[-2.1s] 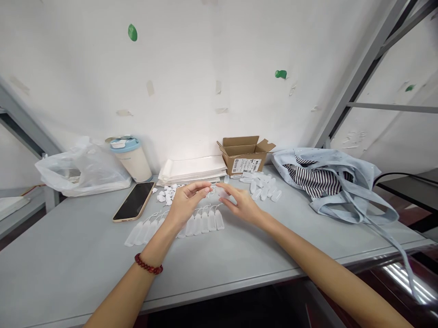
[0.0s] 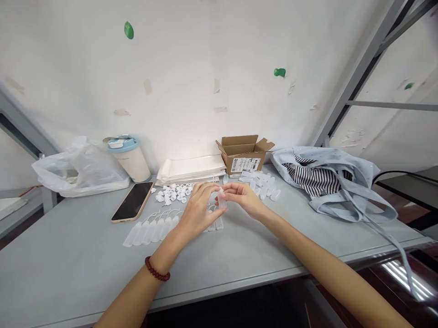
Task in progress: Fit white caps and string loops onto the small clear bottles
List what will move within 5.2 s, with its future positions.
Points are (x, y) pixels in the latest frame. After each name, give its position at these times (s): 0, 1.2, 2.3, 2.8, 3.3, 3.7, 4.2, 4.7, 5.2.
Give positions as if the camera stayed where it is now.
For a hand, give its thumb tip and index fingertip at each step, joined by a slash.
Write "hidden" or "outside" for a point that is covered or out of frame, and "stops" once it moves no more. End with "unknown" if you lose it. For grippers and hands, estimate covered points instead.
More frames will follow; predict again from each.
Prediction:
small clear bottle: (221, 199) (225, 219) stops
small clear bottle: hidden hidden hidden hidden (248, 184) (251, 189) (244, 187) (231, 191) (230, 188)
white string loop: hidden hidden hidden hidden hidden hidden (205, 187) (202, 189) (217, 197)
left hand: (225, 207)/(223, 191) (230, 228)/(230, 215) (229, 228)/(231, 213) (185, 192)/(193, 191) (209, 198)/(209, 199) (209, 194)/(208, 203) (202, 185)/(209, 191) (200, 190)/(205, 190) (218, 198)/(219, 209)
right hand: (221, 195)/(219, 191) (235, 187)/(231, 189) (236, 186)/(231, 188) (250, 181)/(242, 179) (254, 186)/(245, 186) (263, 196)/(250, 195) (247, 190)/(238, 188) (232, 194)/(225, 188) (229, 191)/(222, 184)

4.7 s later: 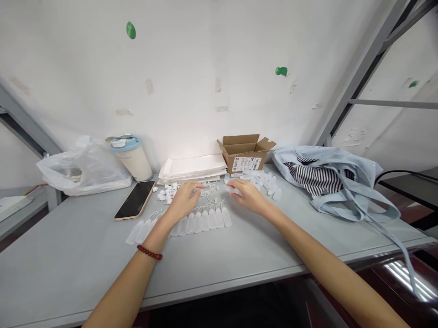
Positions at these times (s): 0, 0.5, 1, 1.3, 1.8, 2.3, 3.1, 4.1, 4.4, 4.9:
small clear bottle: (232, 190) (231, 187) (223, 189) (220, 192) (220, 193) (225, 191) (233, 208) (232, 216) stops
white string loop: (203, 188) (218, 196) (213, 189) (214, 190) (216, 192) (223, 180) (230, 196) hidden hidden hidden
left hand: (201, 189)/(206, 189) (219, 197)/(220, 208) (213, 190)/(213, 189) (215, 191)/(216, 190) (216, 193)/(222, 192) (222, 197)/(225, 187) (235, 214)/(235, 200) (234, 223)/(235, 210) stops
right hand: (233, 193)/(226, 187) (230, 190)/(223, 183) (226, 190)/(233, 188) (223, 194)/(227, 191) (220, 197)/(216, 191) (224, 191)/(227, 186) (234, 199)/(234, 203) (239, 187)/(240, 193) stops

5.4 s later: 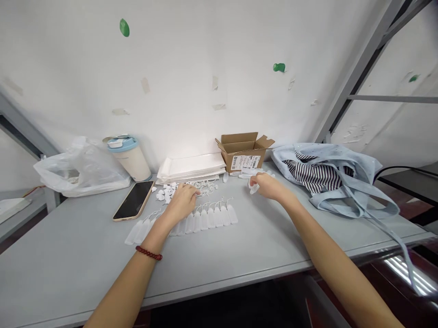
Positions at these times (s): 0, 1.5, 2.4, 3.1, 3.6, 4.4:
small clear bottle: (254, 189) (218, 194) (222, 191) (223, 189) (224, 191) (228, 196)
white string loop: (198, 191) (212, 188) (220, 183) (220, 180) (220, 180) (224, 184)
left hand: (193, 193)/(201, 196) (215, 188)/(213, 188) (217, 196)/(225, 185) (218, 197)/(225, 186) (226, 199)/(225, 184) (230, 205)/(229, 189)
right hand: (263, 189)/(252, 188) (220, 201)/(214, 192) (224, 195)/(216, 182) (223, 194)/(221, 185) (226, 190)/(220, 185) (226, 194)/(223, 193)

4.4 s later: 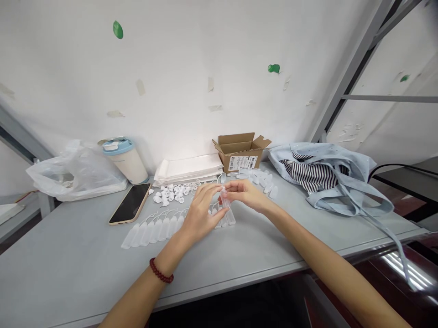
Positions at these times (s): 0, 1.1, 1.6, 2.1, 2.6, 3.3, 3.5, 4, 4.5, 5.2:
small clear bottle: (224, 198) (228, 202) (239, 207) (237, 213) stops
left hand: (227, 206)/(226, 190) (229, 210)/(231, 193) (242, 214)/(241, 200) (240, 219)/(239, 207) (238, 220)/(238, 209) (237, 221)/(237, 209) (236, 221)/(237, 209) (236, 223)/(237, 207) (232, 224)/(234, 206) (232, 223)/(234, 206)
right hand: (222, 195)/(219, 195) (226, 198)/(222, 200) (242, 195)/(236, 198) (241, 207)/(238, 207) (240, 211)/(237, 211) (240, 211)/(236, 211) (241, 211)/(236, 211) (243, 215)/(236, 210) (243, 219)/(232, 203) (241, 220)/(232, 202)

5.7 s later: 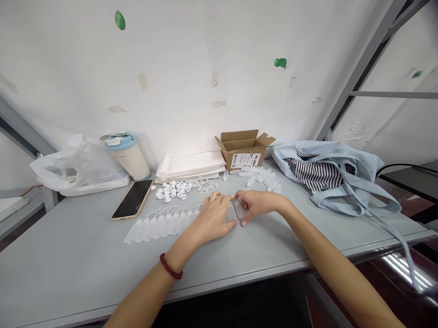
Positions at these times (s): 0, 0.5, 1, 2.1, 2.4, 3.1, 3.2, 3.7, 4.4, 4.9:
small clear bottle: hidden hidden hidden (250, 181) (250, 182) (232, 178) (229, 182) (220, 189) (221, 192) (220, 188)
white string loop: hidden hidden hidden (198, 187) (205, 186) (208, 186) (207, 189) (210, 192) (212, 193) (216, 181)
left hand: (235, 221)/(235, 204) (238, 223)/(237, 203) (244, 230)/(239, 203) (190, 190)/(199, 190) (197, 196)/(209, 195) (208, 185)/(205, 181) (209, 185)/(207, 182) (216, 187)/(215, 185) (216, 187)/(219, 187) (218, 190)/(219, 188)
right hand: (242, 226)/(236, 203) (241, 224)/(236, 205) (240, 226)/(235, 206) (251, 181)/(250, 179) (249, 179)/(249, 182) (230, 181)/(230, 173) (226, 185)/(228, 180) (220, 196)/(227, 190) (220, 195)/(220, 188) (221, 190)/(217, 187)

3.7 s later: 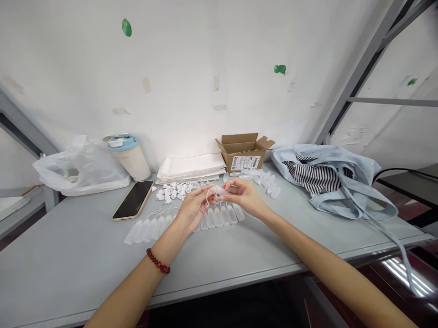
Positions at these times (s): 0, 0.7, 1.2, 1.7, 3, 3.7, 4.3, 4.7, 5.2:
small clear bottle: (220, 190) (221, 193) (220, 190) (224, 193) (242, 211) stops
white string loop: (210, 194) (213, 194) (216, 183) (222, 181) hidden hidden hidden hidden (238, 197)
left hand: (216, 189)/(215, 187) (216, 189)/(219, 189) (218, 192)/(220, 190) (227, 201)/(225, 184) (248, 216)/(243, 207) (246, 216)/(243, 208) (245, 217)/(244, 206) (242, 210)/(239, 193) (201, 188)/(207, 189)
right hand: (220, 198)/(227, 192) (220, 197)/(220, 189) (221, 192)/(218, 189) (225, 188)/(218, 187) (248, 209)/(248, 210) (246, 209)/(249, 210) (246, 208)/(247, 208) (249, 180)/(248, 180) (255, 179)/(244, 172)

